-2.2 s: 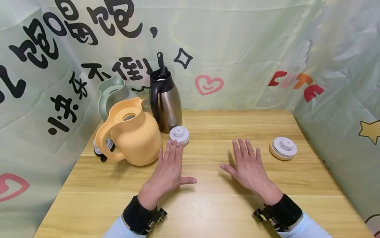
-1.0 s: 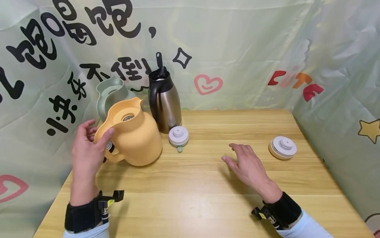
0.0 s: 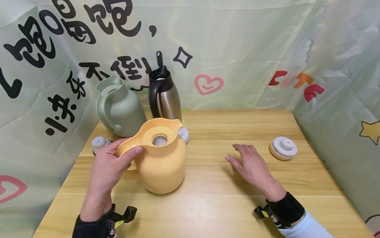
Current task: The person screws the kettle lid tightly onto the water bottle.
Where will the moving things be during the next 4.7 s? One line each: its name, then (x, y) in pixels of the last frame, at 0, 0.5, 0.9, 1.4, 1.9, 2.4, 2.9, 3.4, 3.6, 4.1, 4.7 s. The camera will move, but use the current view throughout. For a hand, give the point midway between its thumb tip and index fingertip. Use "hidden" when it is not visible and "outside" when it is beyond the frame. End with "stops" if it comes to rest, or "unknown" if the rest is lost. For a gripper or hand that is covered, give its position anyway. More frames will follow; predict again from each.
orange thermos jug: (160, 159) (192, 151) (201, 143) (203, 141) stops
orange and white screw lid: (283, 148) (283, 148) (283, 148) (280, 146) (262, 141) (243, 141) (240, 136) (237, 131) (240, 124) (240, 118) (236, 95)
left hand: (142, 144) (177, 136) (190, 128) (193, 126) stops
right hand: (234, 153) (240, 150) (265, 140) (289, 148) (270, 144) (251, 144) (249, 137) (248, 129) (254, 122) (256, 115) (253, 91)

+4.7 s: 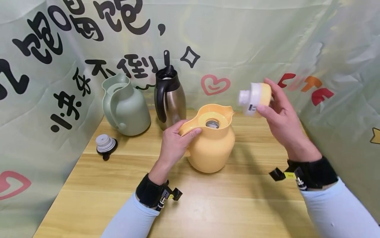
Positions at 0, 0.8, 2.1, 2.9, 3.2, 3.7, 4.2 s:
orange and white screw lid: (256, 98) (214, 114) stops
right hand: (263, 93) (213, 113) (214, 112) (213, 115) (223, 111) (217, 113) (219, 110)

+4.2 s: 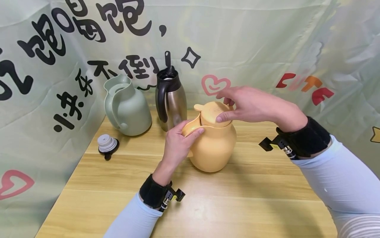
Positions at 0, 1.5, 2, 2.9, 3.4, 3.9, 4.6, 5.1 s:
right hand: (220, 110) (218, 116) (218, 106) (213, 111) (222, 117) (215, 118) (215, 114) (217, 114)

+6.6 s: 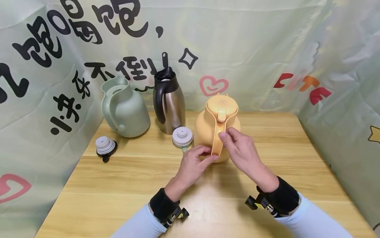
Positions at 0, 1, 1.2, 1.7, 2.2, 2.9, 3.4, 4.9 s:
orange thermos jug: (218, 131) (228, 129) (236, 125) (260, 118) (278, 113) (285, 112) stops
orange and white screw lid: (222, 106) (235, 104) (245, 100) (274, 93) (296, 88) (306, 87) stops
left hand: (219, 156) (208, 172) (207, 172) (207, 173) (206, 173) (206, 173) (206, 173) (117, 115)
right hand: (224, 137) (254, 129) (263, 125) (291, 115) (313, 110) (322, 109) (320, 109) (247, 137)

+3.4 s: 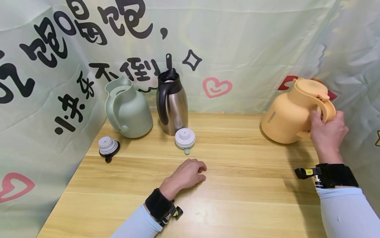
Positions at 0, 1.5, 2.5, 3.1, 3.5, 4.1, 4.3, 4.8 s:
green thermos jug: (129, 110) (129, 110) (130, 115) (138, 138) (147, 144) (157, 146) stops
left hand: (208, 175) (120, 116) (116, 114) (113, 135) (120, 138) (129, 140) (130, 141) (132, 142)
right hand: (325, 112) (251, 139) (241, 150) (238, 148) (234, 147) (206, 139) (198, 139) (190, 140)

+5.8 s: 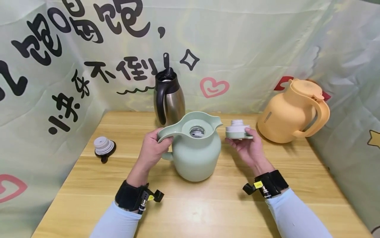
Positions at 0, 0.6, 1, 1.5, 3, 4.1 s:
green thermos jug: (196, 149) (198, 148) (201, 147) (205, 149) stops
green and white screw lid: (238, 130) (241, 128) (249, 102) (211, 114) (204, 120) (207, 122)
left hand: (172, 140) (176, 140) (181, 140) (186, 140) stops
right hand: (244, 125) (251, 121) (257, 93) (208, 107) (200, 117) (215, 119)

